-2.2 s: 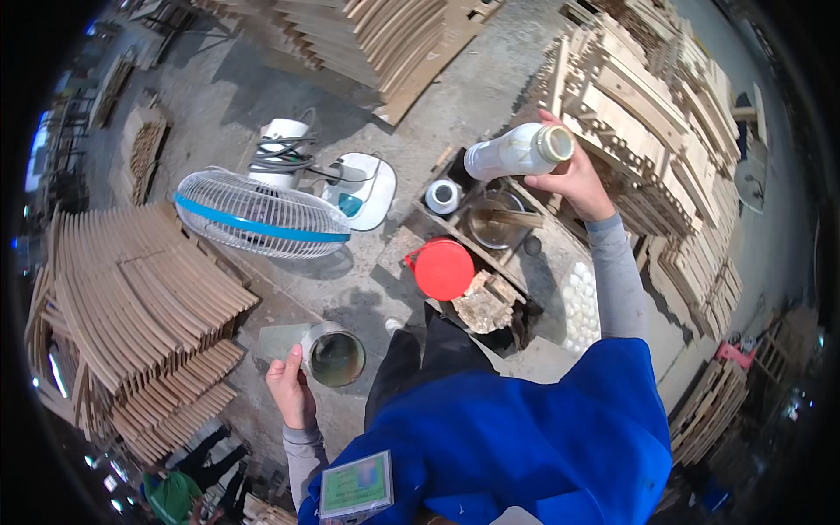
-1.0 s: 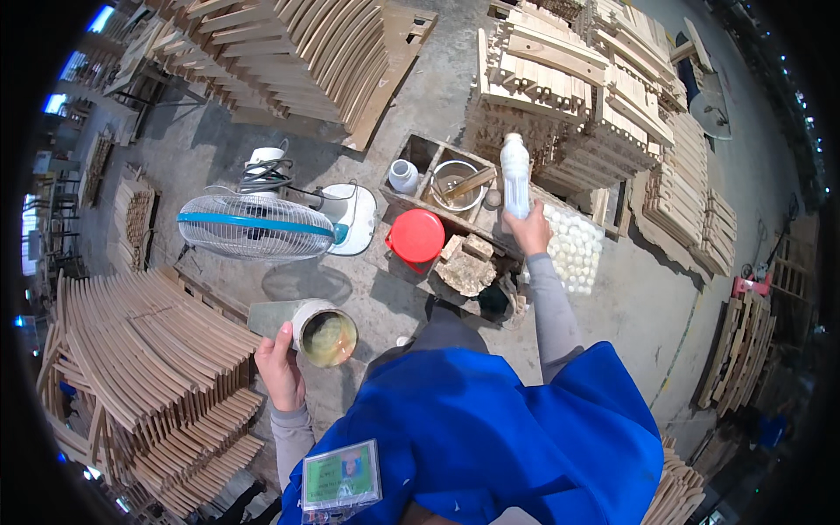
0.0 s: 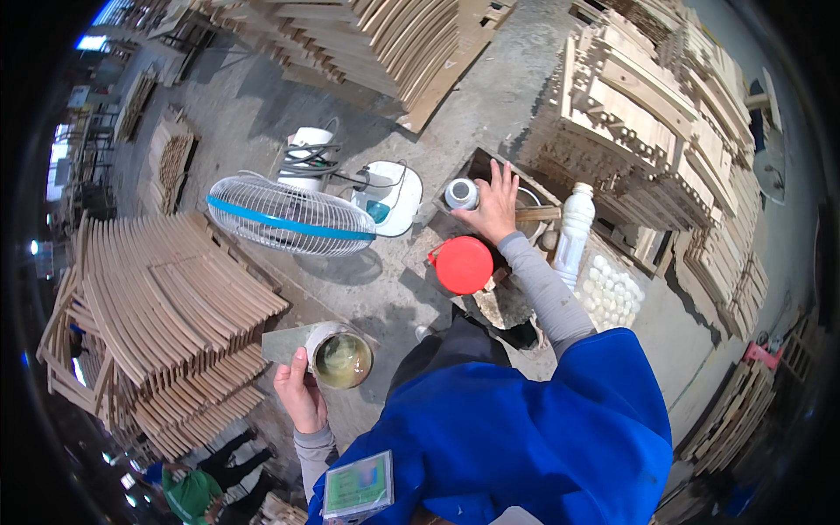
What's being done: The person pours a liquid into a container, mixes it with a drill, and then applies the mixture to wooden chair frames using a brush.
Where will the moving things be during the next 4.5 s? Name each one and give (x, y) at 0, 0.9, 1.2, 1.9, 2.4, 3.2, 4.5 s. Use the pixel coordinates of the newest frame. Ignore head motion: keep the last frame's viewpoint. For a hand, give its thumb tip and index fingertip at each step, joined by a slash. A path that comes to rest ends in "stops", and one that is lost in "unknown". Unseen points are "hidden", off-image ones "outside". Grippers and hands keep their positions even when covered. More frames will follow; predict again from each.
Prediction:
white plastic bottle with black lettering: (462, 194) (536, 179) (391, 339) (265, 497) (244, 522) outside (333, 471)
round mixing cup: (340, 357) (327, 363) (298, 353) (273, 392) (269, 413) (284, 433) (268, 448)
flat grey-green scraper: (285, 345) (270, 348) (248, 350) (227, 379) (221, 392) (226, 410) (220, 422)
left hand: (298, 351)/(303, 352) (286, 358)/(287, 370) (260, 362)/(267, 363) (243, 394)/(249, 381) (238, 408)/(244, 395) (247, 425)/(247, 411) (239, 441)/(225, 411)
right hand: (458, 212)/(475, 181) (488, 244)/(520, 169) (491, 294)/(442, 333) (318, 489)/(255, 515) outside outside (434, 472)/(352, 520)

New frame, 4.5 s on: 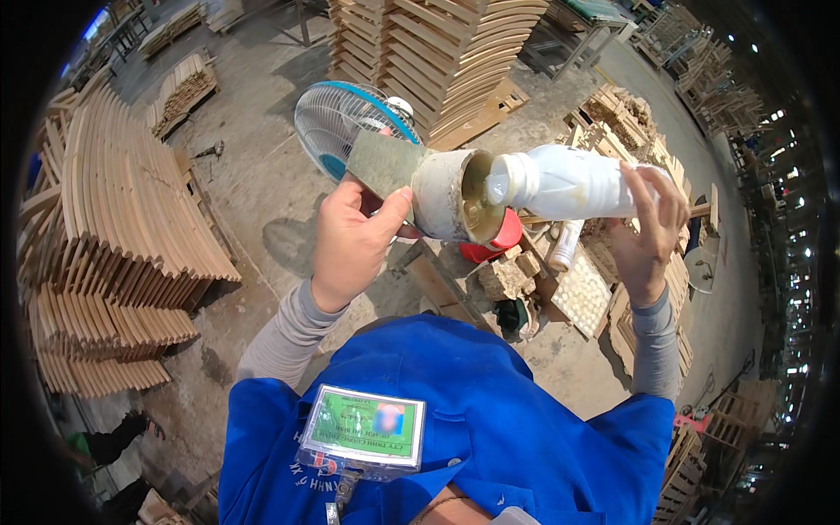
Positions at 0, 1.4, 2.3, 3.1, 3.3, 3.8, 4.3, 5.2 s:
plastic bottle of amber resin: (566, 244) (566, 244) (567, 231) (620, 165) (620, 149) (565, 110) (566, 87) (551, 61)
white plastic bottle with black lettering: (571, 184) (523, 165) (514, 179) stops
round mixing cup: (459, 197) (383, 198) (393, 172) (470, 199) (452, 207) (403, 220) (393, 219) (383, 212)
flat grey-green scraper: (382, 163) (331, 196) (342, 159) (406, 183) (381, 192) (329, 214) (320, 210) (315, 200)
left hand: (408, 187)/(406, 153) (358, 201)/(319, 180) (364, 170)/(338, 146) (424, 198)/(407, 164) (398, 209)/(380, 171) (344, 233)/(327, 191) (337, 228)/(319, 182) (332, 219)/(313, 172)
right hand: (611, 208)/(622, 168) (517, 179)/(523, 164) (550, 243)/(575, 245) (679, 199)/(667, 146) (670, 165)/(643, 123) (624, 115)/(582, 85) (626, 80)/(585, 62) (637, 45)/(585, 34)

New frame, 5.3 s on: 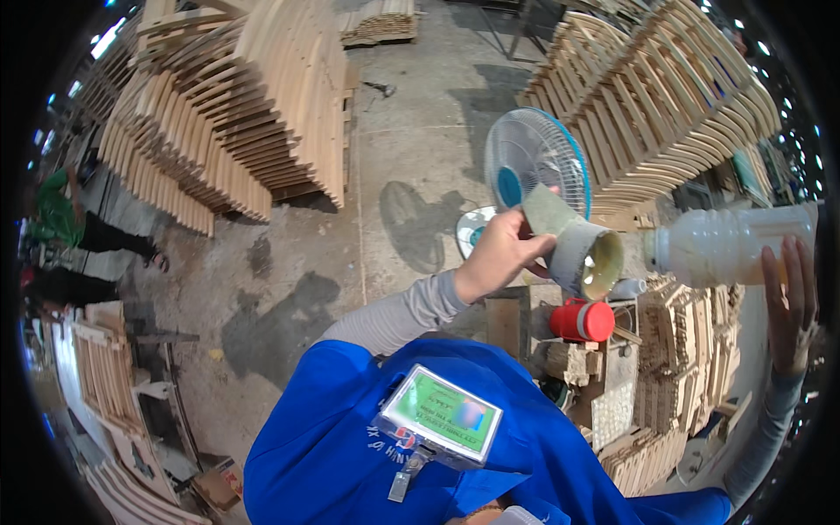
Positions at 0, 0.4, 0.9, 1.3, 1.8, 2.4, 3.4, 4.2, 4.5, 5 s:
plastic bottle of amber resin: (732, 247) (736, 222) (734, 224) (733, 230) (727, 244) (688, 293) (657, 351) (631, 286) (620, 286) (620, 286)
round mixing cup: (587, 260) (577, 249) (580, 246) (575, 244) (577, 247) (604, 259) (659, 302) (480, 229) (440, 204) (436, 104)
flat grey-green scraper: (546, 213) (530, 201) (531, 201) (519, 200) (521, 202) (565, 214) (648, 265) (455, 230) (411, 203) (397, 101)
left hand: (553, 238)/(550, 191) (545, 230)/(538, 184) (545, 225)/(543, 187) (535, 221)/(534, 187) (536, 224)/(540, 192) (572, 243)/(574, 197) (644, 284)/(659, 258) (471, 244)/(449, 213) (421, 217)/(415, 200) (408, 109)/(405, 100)
right hand: (783, 269)/(772, 246) (773, 237)/(756, 217) (768, 233)/(751, 217) (768, 238)/(759, 223) (765, 266)/(760, 239) (710, 336)/(717, 287) (659, 390)/(654, 350) (616, 290)/(630, 285) (618, 311)/(621, 303) (467, 194)/(457, 187)

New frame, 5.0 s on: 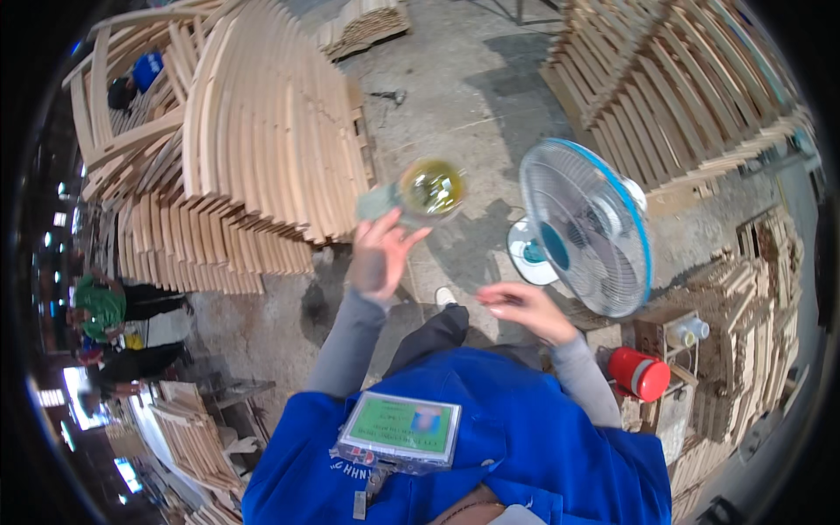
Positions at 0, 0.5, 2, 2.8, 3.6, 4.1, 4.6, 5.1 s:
round mixing cup: (432, 190) (430, 72) (352, 65) (381, 116) (381, 120) (379, 122) (377, 122) (376, 129)
flat grey-green scraper: (379, 203) (386, 84) (372, 74) (401, 122) (402, 123) (400, 125) stops
torn strip of brown cardboard: hidden hidden (359, 115) (359, 115) (359, 115) (359, 111) (367, 98) (373, 116)
left hand: (397, 215)/(390, 195) (393, 87)/(393, 77) (369, 75)/(365, 79) (401, 122)/(396, 127) (401, 123)/(397, 128) (399, 125)/(395, 129) (397, 124)/(394, 130) (394, 130)/(391, 136)
right hand: (492, 321)/(482, 297) (319, 210)/(319, 199) (362, 67)/(364, 69) (346, 89)/(350, 88) (348, 85)/(347, 86) (347, 90)/(344, 89) (362, 91)/(356, 94) (371, 108)/(372, 110)

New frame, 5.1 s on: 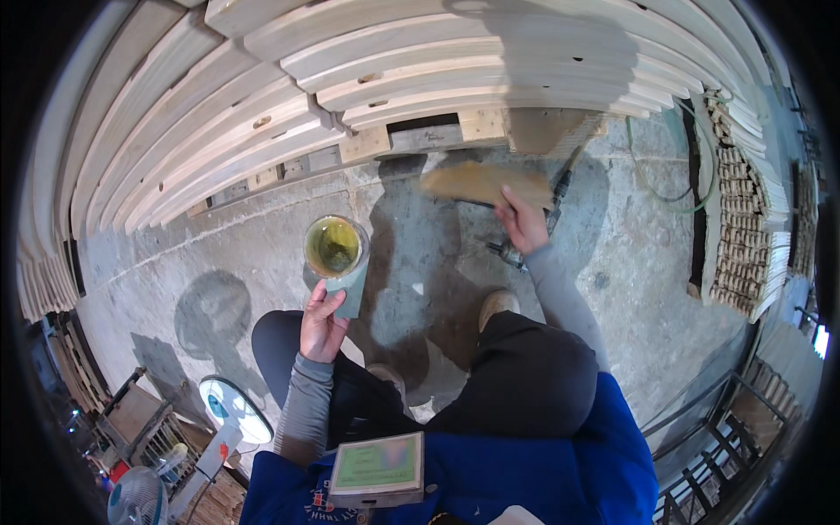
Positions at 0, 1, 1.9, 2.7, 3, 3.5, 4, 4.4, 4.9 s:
round mixing cup: (336, 248) (373, 250) (505, 285) stops
flat grey-green scraper: (349, 294) (377, 294) hidden hidden hidden hidden hidden hidden hidden
T-shaped metal mixing rod: (461, 209) (452, 221) (585, 354) (593, 317) (518, 292) (477, 295) (491, 297) (508, 300) (509, 304)
metal pneumatic drill with air hose: (522, 249) (522, 249) (522, 249) (522, 249) (522, 249) (522, 249) (541, 258) (581, 351) (535, 384)
left hand: (341, 294)/(340, 271) (368, 293)/(371, 274) (481, 306)/(482, 299) (480, 300)/(481, 290) (511, 314)/(518, 309) (457, 300)/(457, 293) (475, 306)/(472, 304) (509, 314)/(517, 319) (510, 313)/(515, 316)
right hand: (508, 190)/(506, 187) (472, 237)/(464, 237) (575, 382)/(573, 367) (579, 352)/(578, 335) (509, 323)/(509, 313) (543, 223)/(521, 211) (561, 253)/(547, 229) (567, 369)/(573, 356) (544, 397)/(552, 375)

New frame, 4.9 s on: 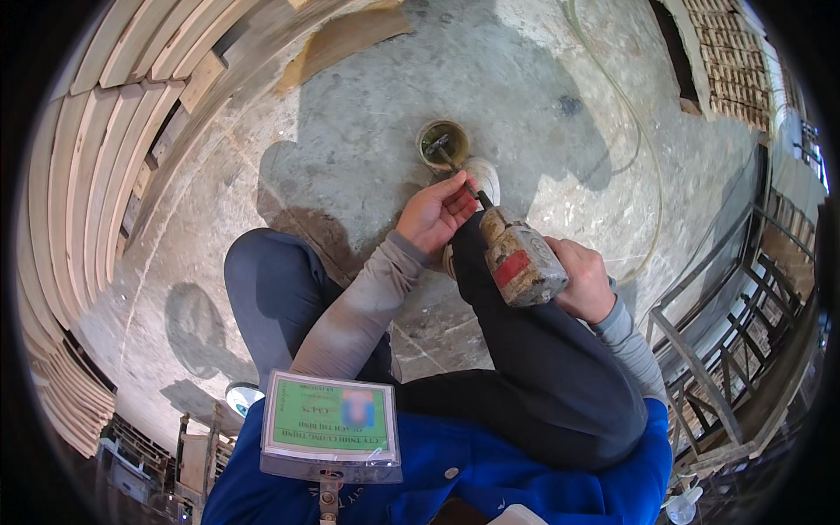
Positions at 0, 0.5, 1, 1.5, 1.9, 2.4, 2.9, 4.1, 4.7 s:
metal pneumatic drill with air hose: (524, 261) (508, 258) (503, 233) (502, 235) (500, 237) (496, 234) (498, 236) (498, 252) (497, 245)
left hand: (457, 175)/(466, 178) (452, 173)/(460, 175) (453, 189)/(477, 193) (457, 199)/(476, 198) (453, 200)/(477, 200) (451, 197)/(476, 195) (455, 201)/(479, 198) (454, 216)/(477, 214) (451, 206)/(481, 205)
right hand: (544, 275)/(545, 242) (546, 261)/(540, 233) (537, 242)/(543, 228) (541, 236)/(548, 229) (536, 238)/(545, 226) (533, 236)/(543, 224) (535, 240)/(546, 227) (532, 255)/(543, 240) (533, 252)/(542, 237)

